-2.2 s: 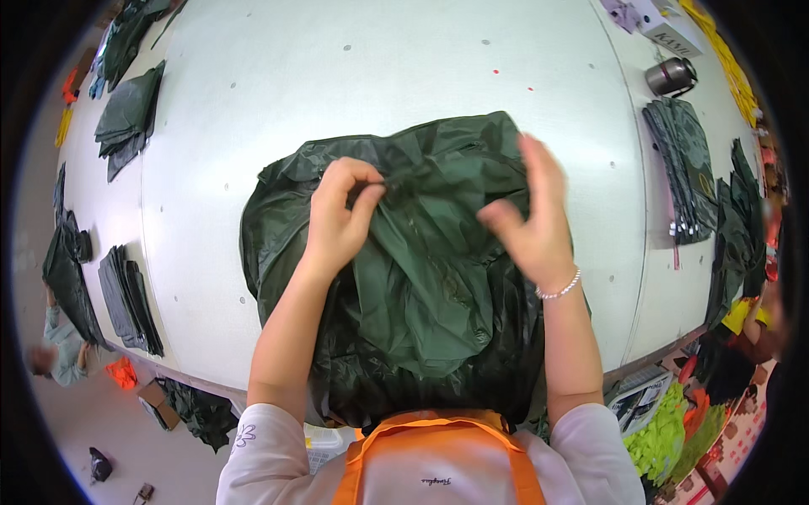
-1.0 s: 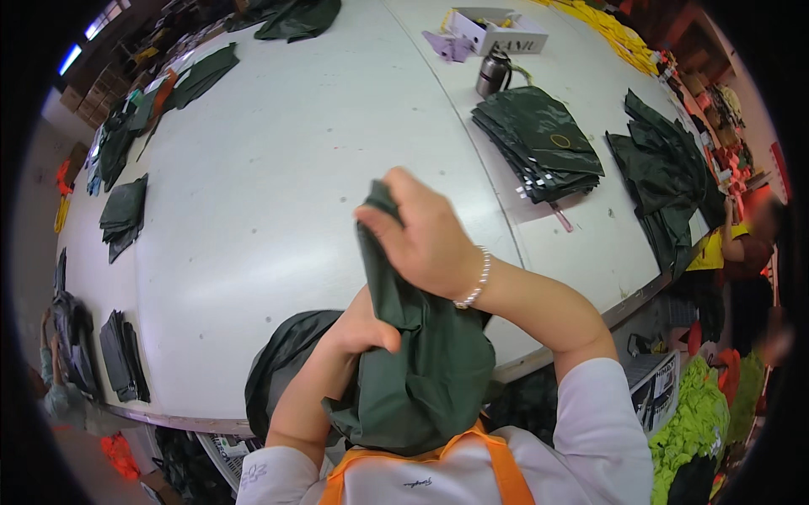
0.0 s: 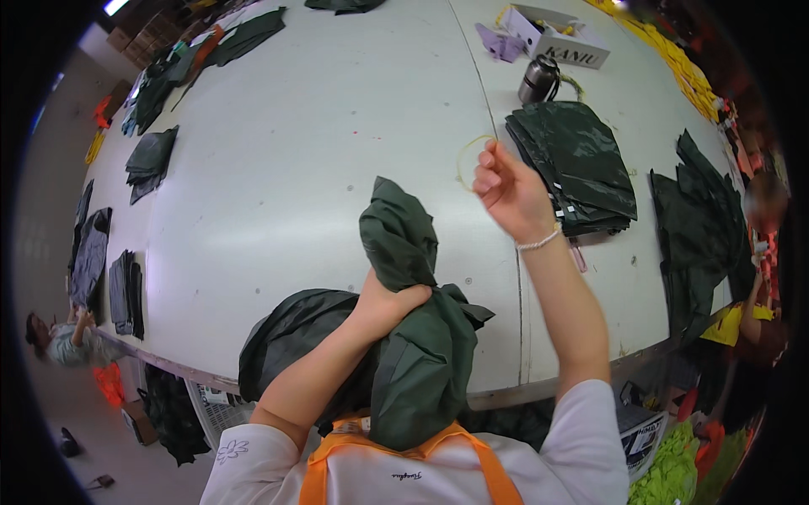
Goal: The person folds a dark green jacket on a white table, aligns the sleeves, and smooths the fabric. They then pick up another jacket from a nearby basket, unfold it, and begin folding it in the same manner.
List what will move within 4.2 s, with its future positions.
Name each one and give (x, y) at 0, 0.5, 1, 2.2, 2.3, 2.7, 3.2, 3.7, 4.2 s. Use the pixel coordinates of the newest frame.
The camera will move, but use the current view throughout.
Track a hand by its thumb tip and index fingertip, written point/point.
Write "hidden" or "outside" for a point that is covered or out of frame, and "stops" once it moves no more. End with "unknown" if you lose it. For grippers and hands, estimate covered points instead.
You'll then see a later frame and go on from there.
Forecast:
dark green jacket: (386, 341) (324, 374) (291, 396) (277, 414) (270, 426) (291, 398) (289, 404) (299, 391) (293, 421)
yellow rubber band: (474, 162) (296, 256) (295, 322) (336, 349) (339, 362) (322, 346) (301, 359) (276, 314) (284, 389)
left hand: (424, 290)/(420, 263) (363, 308)/(358, 281) (353, 327)/(312, 263) (241, 335)/(278, 292) (255, 367)/(278, 320) (344, 354)/(334, 323) (328, 357)/(302, 335) (277, 297)/(264, 287) (286, 373)/(269, 338)
right hand: (504, 143)/(491, 146) (301, 299)/(293, 180) (320, 340)/(316, 289) (503, 356)/(539, 276) (440, 331)/(461, 239) (321, 380)/(324, 333) (304, 382)/(314, 337) (341, 368)/(361, 341) (376, 346)/(385, 275)

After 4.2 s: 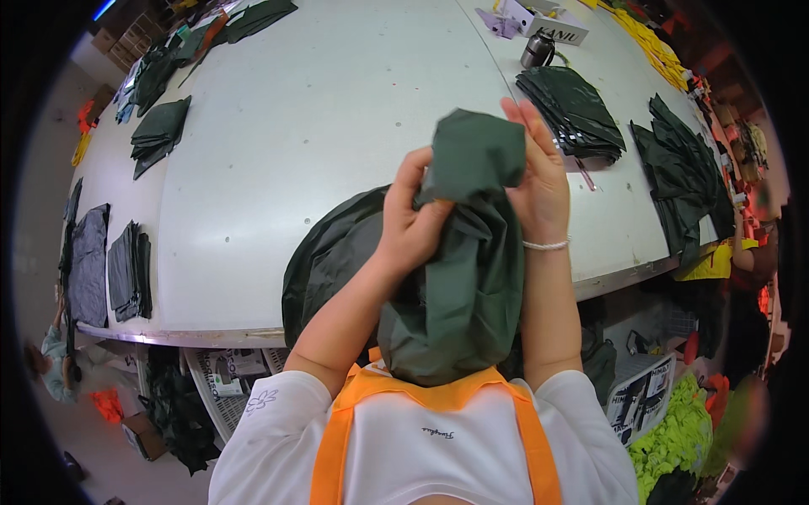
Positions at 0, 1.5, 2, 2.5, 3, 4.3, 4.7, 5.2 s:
dark green jacket: (430, 265) (481, 284) (462, 469) (475, 482) outside outside stops
left hand: (443, 188)/(433, 149) (556, 380)/(589, 364) outside outside outside outside outside outside
right hand: (533, 132)/(521, 102) (435, 439)/(463, 412) outside outside outside outside (496, 495)/(497, 488) (517, 432)/(517, 432)

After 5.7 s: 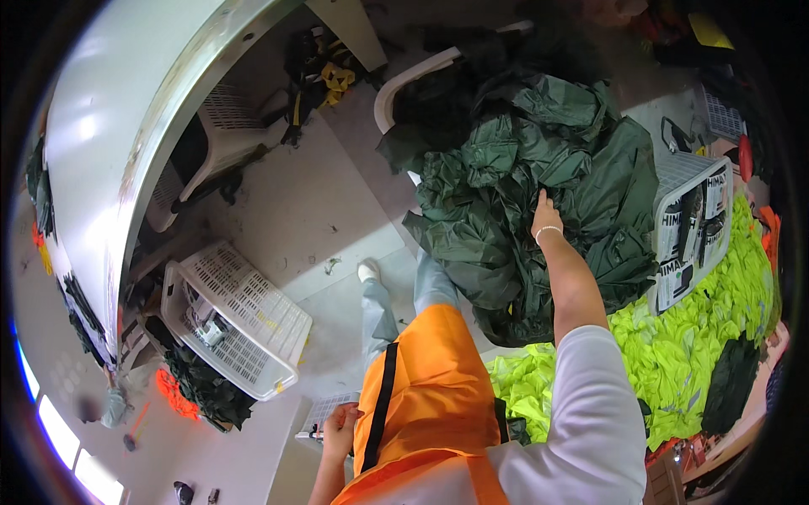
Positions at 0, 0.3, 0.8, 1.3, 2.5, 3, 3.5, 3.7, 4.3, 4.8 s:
dark green jacket: (562, 189) (569, 199) (573, 218) (650, 230) hidden (746, 378) (720, 466) (642, 399) hidden hidden
left hand: (352, 409)/(357, 405) (325, 385)/(330, 381) (251, 359)/(255, 351) (242, 358)/(245, 345) (599, 282)/(590, 292) (742, 171)/(732, 144) outside outside unknown
right hand: (538, 223)/(544, 198) (580, 231)/(587, 232) (584, 286)/(585, 295) (686, 363)/(684, 356) unknown

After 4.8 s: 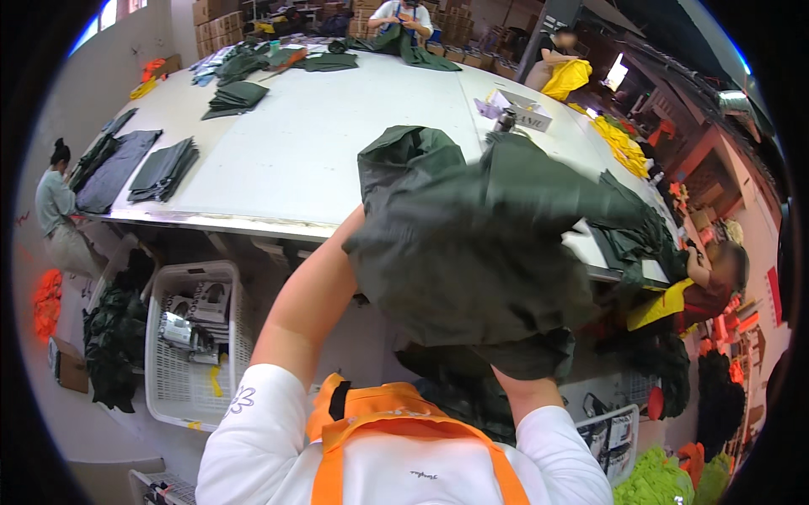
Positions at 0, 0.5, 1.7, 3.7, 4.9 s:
dark green jacket: (468, 246) (357, 190) (287, 210) (334, 130) (335, 163)
left hand: (424, 172)/(434, 166) (292, 94)/(301, 79) (237, 113)/(246, 97) (233, 109)/(225, 94) (340, 165)/(347, 173)
right hand: (528, 237)/(524, 224) (398, 347)/(395, 346) (336, 328)/(329, 313) (471, 85)/(482, 83) (358, 167)/(358, 169)

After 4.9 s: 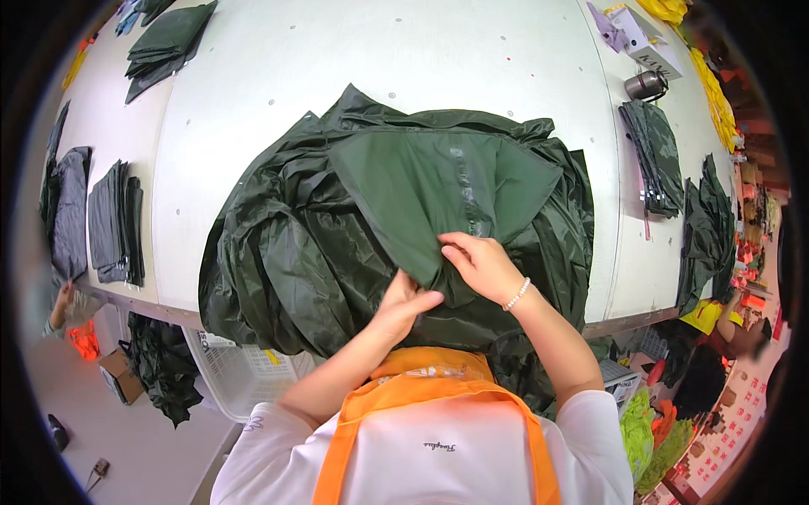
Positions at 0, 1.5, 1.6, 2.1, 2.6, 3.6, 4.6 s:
dark green jacket: (398, 234) (409, 264) (409, 258) (411, 266) (404, 264) (414, 255) (465, 236)
left hand: (421, 285)/(423, 247) (392, 260)/(368, 223) (417, 258)/(403, 221) (416, 251)/(447, 238) (409, 266)/(402, 261) (445, 311)/(449, 304) (427, 215)/(422, 208)
right hand: (449, 252)/(445, 241) (529, 262)/(519, 238) (521, 279)/(516, 252) (517, 270)/(503, 255) (529, 234)/(530, 235) (545, 187)/(552, 179) (636, 222)/(642, 214)

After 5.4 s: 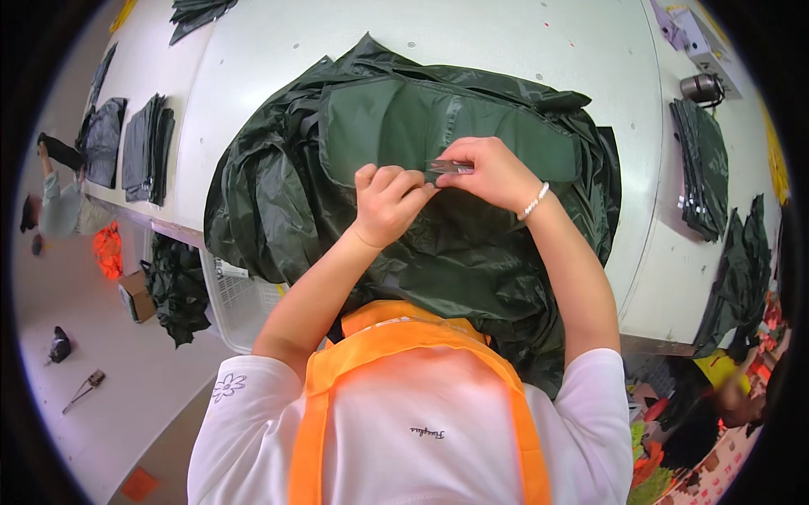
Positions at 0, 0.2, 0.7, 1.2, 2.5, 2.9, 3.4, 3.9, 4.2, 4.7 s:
dark green jacket: (415, 196) (400, 189) (390, 191) (390, 196) (435, 187) (452, 181) (453, 177) (454, 175) (452, 175) (418, 177)
small pink thread snips: (450, 167) (426, 166) (420, 178) (405, 217) (590, 132) (616, 132) (609, 120) (612, 115) (618, 122) (610, 115)
left hand: (430, 191)/(426, 192) (431, 204)/(421, 202) (418, 187)/(423, 194) (423, 194)/(431, 197) (538, 138)/(534, 128) (557, 135)/(549, 122) (555, 137)/(549, 125) (561, 141)/(554, 127) (555, 136)/(551, 125) (560, 141)/(557, 130)
right hand: (448, 175)/(446, 168) (436, 177)/(442, 179) (464, 180)/(470, 175) (447, 200)/(451, 191) (554, 142)/(553, 136) (581, 147)/(575, 146) (568, 136)/(576, 134) (572, 133)/(582, 130) (574, 140)/(585, 134) (584, 137)/(593, 130)

